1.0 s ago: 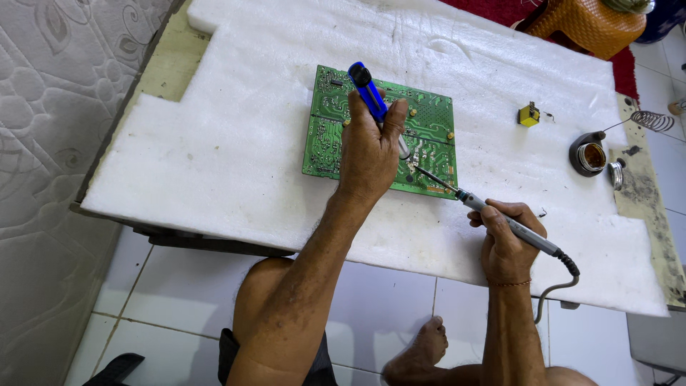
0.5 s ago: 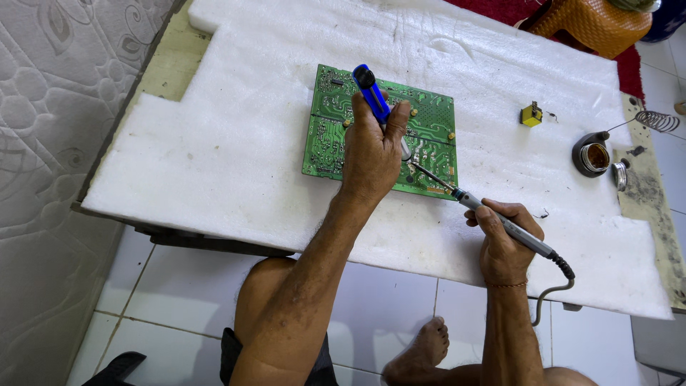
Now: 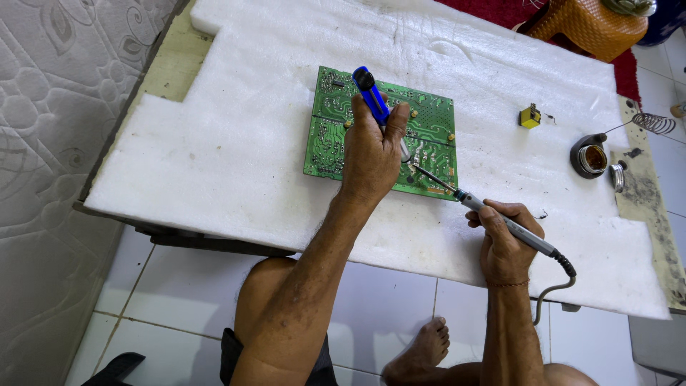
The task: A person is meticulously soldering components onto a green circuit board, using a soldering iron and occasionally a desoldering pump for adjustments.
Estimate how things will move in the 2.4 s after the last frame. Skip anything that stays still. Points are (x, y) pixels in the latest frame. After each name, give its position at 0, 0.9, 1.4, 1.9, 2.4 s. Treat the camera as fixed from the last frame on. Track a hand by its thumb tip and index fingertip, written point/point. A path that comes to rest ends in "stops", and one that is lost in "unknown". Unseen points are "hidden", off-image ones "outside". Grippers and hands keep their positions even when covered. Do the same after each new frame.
blue desoldering pump: (379, 112) (387, 115) (387, 114) (399, 119) (400, 120)
gray soldering iron: (499, 220) (506, 220) (512, 199) (515, 175) (511, 193)
left hand: (405, 105)/(388, 101) (411, 108)/(393, 104) (409, 110)/(391, 106) (423, 117)/(405, 110) (423, 122)/(408, 107)
right hand: (482, 208)/(487, 204) (488, 206)/(491, 204) (491, 191)/(496, 190) (486, 165)/(491, 169) (483, 176)/(487, 178)

